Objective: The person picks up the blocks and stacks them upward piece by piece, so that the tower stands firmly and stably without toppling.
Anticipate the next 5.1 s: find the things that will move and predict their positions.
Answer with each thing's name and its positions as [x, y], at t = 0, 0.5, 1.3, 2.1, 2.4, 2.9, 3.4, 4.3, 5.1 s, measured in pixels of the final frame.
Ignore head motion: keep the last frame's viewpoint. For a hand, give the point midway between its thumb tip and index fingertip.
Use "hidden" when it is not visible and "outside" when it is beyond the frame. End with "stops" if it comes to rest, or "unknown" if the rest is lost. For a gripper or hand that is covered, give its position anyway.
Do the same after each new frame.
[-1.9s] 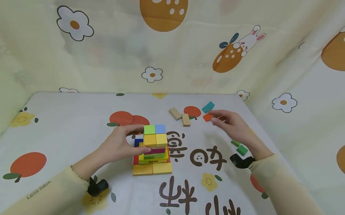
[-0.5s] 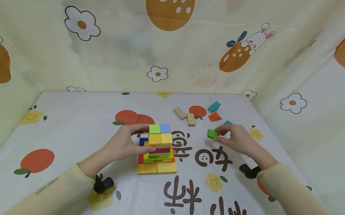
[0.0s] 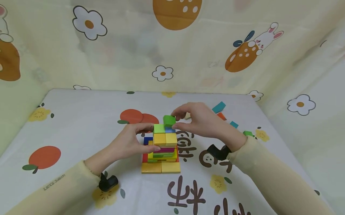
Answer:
light green square block: [169, 121] [159, 126] stops
dark green square block: hidden hidden hidden [253, 153] [249, 151] [237, 148] [184, 125] [171, 126] [170, 125]
right hand: [179, 122] [169, 127] [186, 117] [259, 154] [254, 153] [242, 148] [194, 127] [180, 128] [168, 128]

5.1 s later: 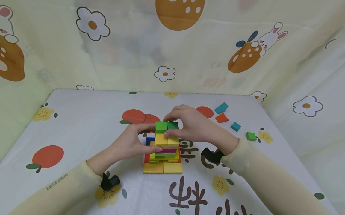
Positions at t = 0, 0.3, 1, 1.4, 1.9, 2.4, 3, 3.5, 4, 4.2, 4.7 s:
light green square block: [251, 136] [251, 136] [251, 136] [251, 136] [251, 136] [252, 136] [234, 139] [187, 134] [173, 139] stops
right hand: [170, 129] [170, 129] [170, 128] [170, 128] [210, 112] [253, 135] [239, 141] [196, 135] [182, 141] stops

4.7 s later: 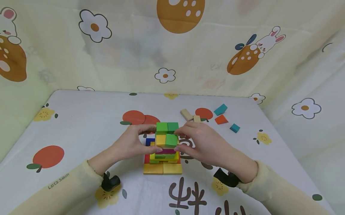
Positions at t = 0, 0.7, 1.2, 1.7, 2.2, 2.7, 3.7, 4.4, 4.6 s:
light green square block: [171, 140] [165, 139] [162, 139] stops
teal square block: [234, 128] [234, 128] [234, 128] [234, 128] [234, 128] [235, 128] [198, 124] [178, 138] [177, 137]
right hand: [181, 142] [172, 142] [170, 142] [175, 139] [241, 116] [241, 129] [207, 126] [188, 139] [187, 139]

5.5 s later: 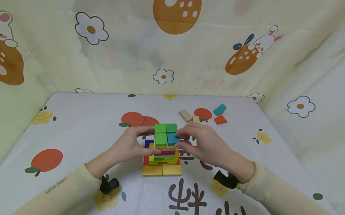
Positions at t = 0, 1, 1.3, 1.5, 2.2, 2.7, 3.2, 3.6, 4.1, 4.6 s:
plain wooden rectangular block: [196, 119] [196, 119] [197, 121] [197, 121] [204, 129] [203, 128] [192, 115] [173, 122] [166, 126] [167, 126]
right hand: [182, 141] [209, 118] [203, 125] [201, 128] [213, 131] [213, 129] [205, 118] [188, 123] [180, 127] [180, 127]

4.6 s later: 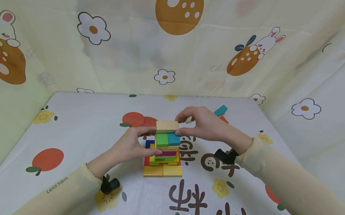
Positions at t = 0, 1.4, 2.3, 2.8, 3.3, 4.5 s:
plain wooden rectangular block: [188, 120] [186, 116] [190, 110] [176, 131] [169, 139] [169, 136]
right hand: [181, 128] [193, 121] [200, 114] [191, 133] [184, 139] [182, 139]

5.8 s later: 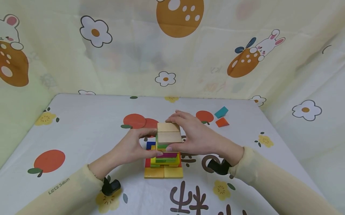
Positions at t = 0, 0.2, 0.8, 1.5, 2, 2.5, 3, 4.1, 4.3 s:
orange triangular block: [222, 122] [222, 122] [222, 122] [222, 122] [222, 122] [222, 122] [222, 125] [169, 124] [167, 124]
left hand: [168, 142] [168, 142] [168, 140] [170, 135] stops
right hand: [173, 136] [174, 136] [174, 137] [174, 137] [183, 120] [229, 115] [228, 125] [177, 125] [175, 125]

